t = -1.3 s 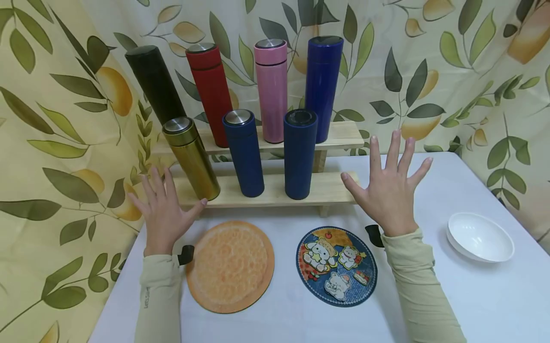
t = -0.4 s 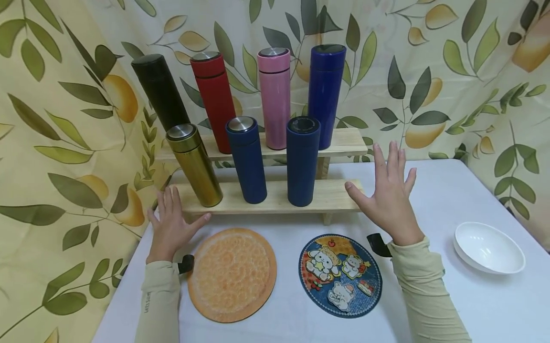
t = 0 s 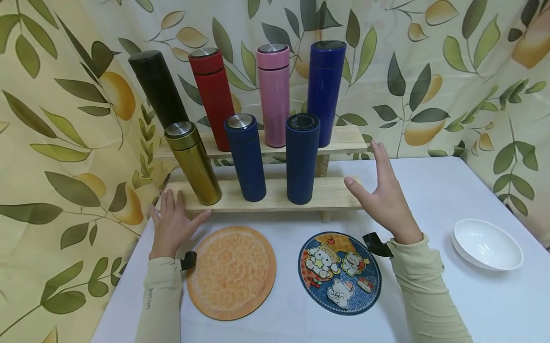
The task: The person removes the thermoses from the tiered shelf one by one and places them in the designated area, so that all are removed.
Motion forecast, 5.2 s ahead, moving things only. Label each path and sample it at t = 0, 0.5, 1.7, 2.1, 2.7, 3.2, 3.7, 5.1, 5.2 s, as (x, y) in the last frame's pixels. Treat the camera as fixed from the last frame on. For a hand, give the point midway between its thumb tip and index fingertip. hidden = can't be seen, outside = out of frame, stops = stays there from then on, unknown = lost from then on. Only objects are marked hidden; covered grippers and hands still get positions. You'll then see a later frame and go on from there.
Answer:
navy thermos with black top: (301, 160) (301, 160) (301, 158) (304, 158) (325, 149) (361, 138) (391, 133) (389, 131) (387, 133)
right hand: (368, 159) (341, 152) (303, 158) (306, 156) (326, 148) (361, 138) (391, 131) (394, 126) (393, 127)

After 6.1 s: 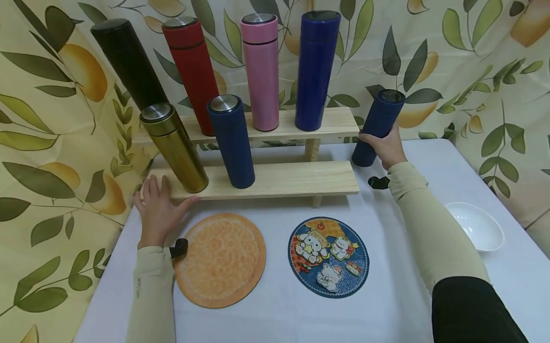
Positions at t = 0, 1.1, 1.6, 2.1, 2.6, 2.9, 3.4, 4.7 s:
right hand: (382, 124) (432, 94) (434, 65) (360, 77) (289, 104) (268, 116) (255, 122) (237, 138)

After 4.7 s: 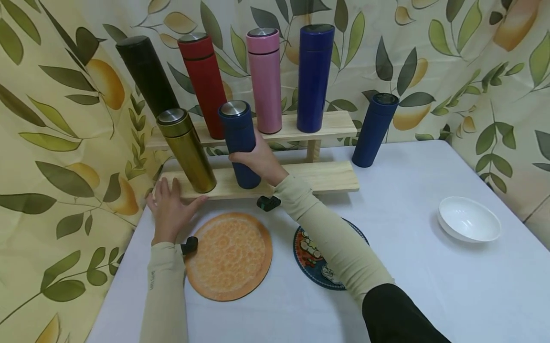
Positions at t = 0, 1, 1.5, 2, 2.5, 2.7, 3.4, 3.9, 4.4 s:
navy thermos with silver top: (242, 145) (267, 146) (296, 146) (306, 146) (306, 146) (311, 145) (374, 133) (417, 140) (422, 144)
right hand: (243, 140) (268, 141) (298, 140) (308, 140) (307, 141) (313, 141) (373, 128) (414, 134) (420, 137)

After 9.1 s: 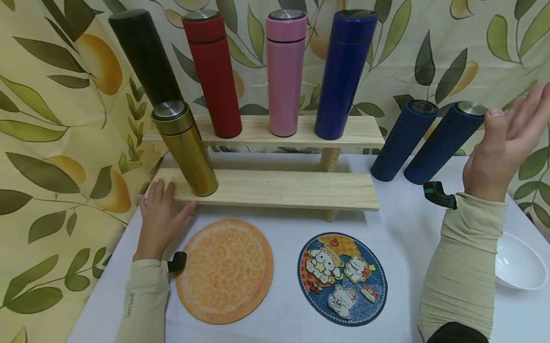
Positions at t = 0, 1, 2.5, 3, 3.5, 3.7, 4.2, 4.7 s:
right hand: (528, 101) (450, 93) (215, 121) (207, 131) (195, 135) (190, 137) (191, 140) (199, 147)

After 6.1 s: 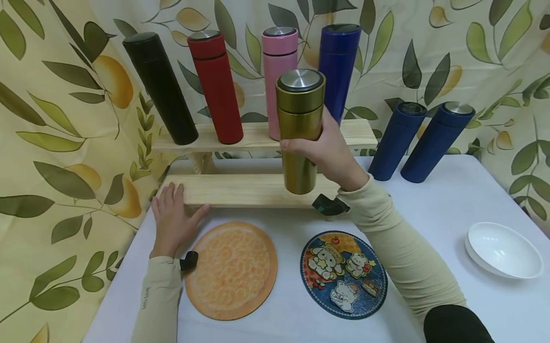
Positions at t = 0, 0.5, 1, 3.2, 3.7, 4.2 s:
gold thermos: (300, 132) (354, 112) (423, 95) (496, 122) (482, 135) (475, 138)
right hand: (297, 123) (347, 107) (412, 88) (501, 110) (489, 124) (484, 129)

